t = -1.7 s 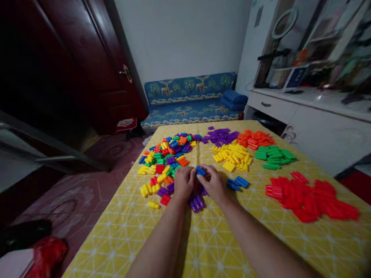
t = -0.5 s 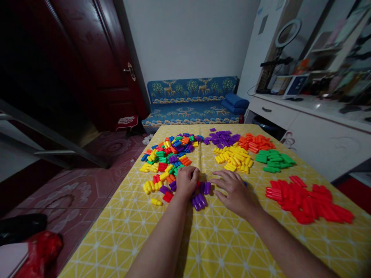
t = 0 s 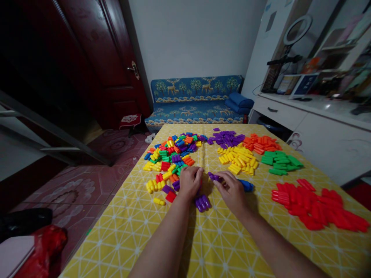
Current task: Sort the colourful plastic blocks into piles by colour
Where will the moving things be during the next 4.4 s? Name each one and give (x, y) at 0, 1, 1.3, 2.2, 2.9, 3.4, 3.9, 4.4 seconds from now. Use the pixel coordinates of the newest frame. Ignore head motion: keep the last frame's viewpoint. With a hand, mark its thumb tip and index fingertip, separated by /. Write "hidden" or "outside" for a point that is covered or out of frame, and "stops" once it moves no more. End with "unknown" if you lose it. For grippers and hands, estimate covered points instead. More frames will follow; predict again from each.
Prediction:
purple plastic block: (214, 178) (196, 176) (194, 175) (206, 165) (200, 170) (204, 163) (215, 141) hidden
purple plastic block: (203, 203) (201, 199) hidden hidden (205, 190) stops
red plastic block: hidden hidden hidden (199, 165) (192, 162) (192, 162) (193, 162) (199, 177)
left hand: (202, 168)/(204, 175) (188, 171)/(192, 162) (187, 166)/(193, 162) (202, 169)/(201, 162) (191, 163)/(192, 158) (191, 164)/(192, 159) (192, 164)/(192, 158) (192, 164)/(195, 162)
right hand: (217, 179)/(213, 176) (199, 205)/(196, 175) (198, 183)/(192, 166) (207, 166)/(205, 163) (201, 169)/(199, 167) (204, 161)/(204, 159) (210, 148)/(210, 145) (203, 194)/(202, 182)

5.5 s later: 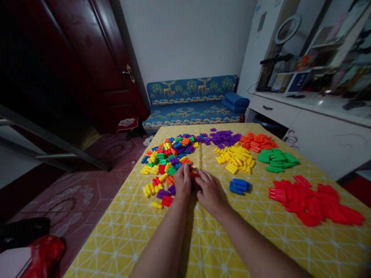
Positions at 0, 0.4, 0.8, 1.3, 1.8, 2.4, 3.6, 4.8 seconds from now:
purple plastic block: hidden hidden hidden hidden (211, 187) (207, 186) (202, 181) (213, 142)
red plastic block: (194, 175) (192, 176) (193, 177) (201, 174) (296, 182) (290, 180) hidden hidden
right hand: (201, 189)/(192, 181) (200, 188)/(191, 182) (202, 187)/(193, 177) (203, 183)/(196, 178) (291, 180)/(286, 176) (206, 193)/(199, 188) (202, 183)/(198, 176) (215, 144)/(214, 143)

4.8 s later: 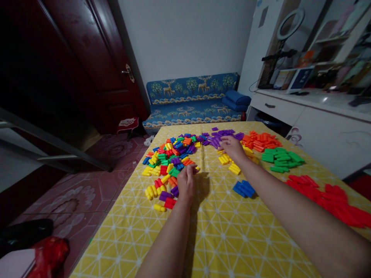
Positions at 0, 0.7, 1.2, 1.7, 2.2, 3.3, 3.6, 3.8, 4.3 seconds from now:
green plastic block: hidden hidden hidden hidden (196, 170) (203, 178) (202, 175) stops
left hand: (190, 165)/(197, 166) (194, 168)/(200, 169) (176, 167)/(175, 163) (190, 190)/(184, 169) (197, 178)/(200, 169) (196, 183)/(207, 166) (196, 183)/(201, 160) (194, 176)/(197, 159) (191, 174)/(195, 164)
right hand: (217, 144)/(217, 143) (204, 181)/(199, 172) (200, 181)/(196, 177) (201, 183)/(198, 169) (201, 181)/(199, 168) (201, 177)/(200, 172) (201, 178)/(201, 172) (204, 175)/(205, 173) (203, 178)/(203, 176)

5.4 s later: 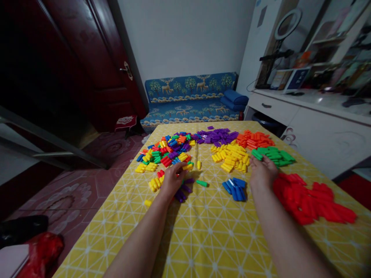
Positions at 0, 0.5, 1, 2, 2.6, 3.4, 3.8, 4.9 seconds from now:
left hand: (187, 171)/(188, 165) (186, 170)/(188, 165) (185, 170)/(189, 162) (190, 179)/(194, 167) (191, 173)/(192, 166) (176, 167)/(176, 158) (186, 170)/(188, 164) (174, 163)/(175, 160)
right hand: (253, 156)/(259, 155) (258, 161)/(266, 158) (198, 177)/(192, 173) (203, 173)/(200, 163) (197, 175)/(196, 167) (193, 179)/(190, 172) (191, 175)/(190, 159) (199, 166)/(197, 163)

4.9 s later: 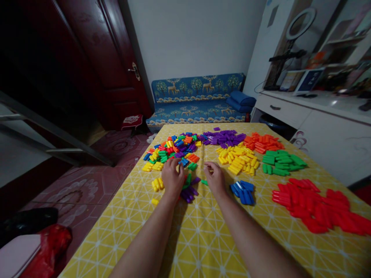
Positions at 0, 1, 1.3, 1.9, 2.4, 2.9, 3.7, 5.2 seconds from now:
red plastic block: hidden (180, 165) (181, 166) (188, 163) (200, 168) (265, 168) hidden hidden
left hand: (181, 163)/(182, 160) (178, 166)/(180, 163) (180, 170)/(184, 163) (184, 162)/(187, 160) (195, 169)/(197, 162) (197, 173)/(199, 174) (167, 155)/(174, 155) (182, 157)/(179, 151)
right hand: (206, 167)/(204, 164) (203, 170)/(199, 168) (203, 170)/(199, 169) (200, 167)/(199, 163) (199, 169)/(197, 162) (268, 162)/(269, 160) (164, 228)/(168, 188) (185, 174)/(187, 169)

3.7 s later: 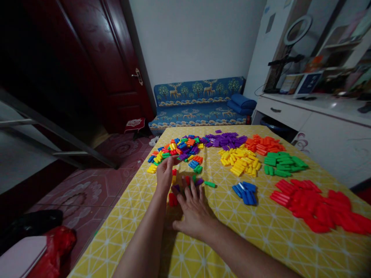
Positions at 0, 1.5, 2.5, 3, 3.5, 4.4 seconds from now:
bunch of green plastic blocks: hidden (194, 176) (192, 167) (199, 170) (194, 168) (189, 171)
green plastic block: hidden hidden (181, 166) (180, 165) (187, 176) (184, 175)
left hand: (172, 156)/(178, 157) (185, 159)/(183, 153) (187, 169)/(184, 160) (182, 168)/(183, 159) (189, 184)/(189, 172) (184, 178)/(186, 174)
right hand: (169, 227)/(173, 189) (189, 175)/(190, 170) (192, 174)/(193, 163) (205, 169)/(204, 163) (200, 174)/(197, 166) (191, 181)/(190, 167)

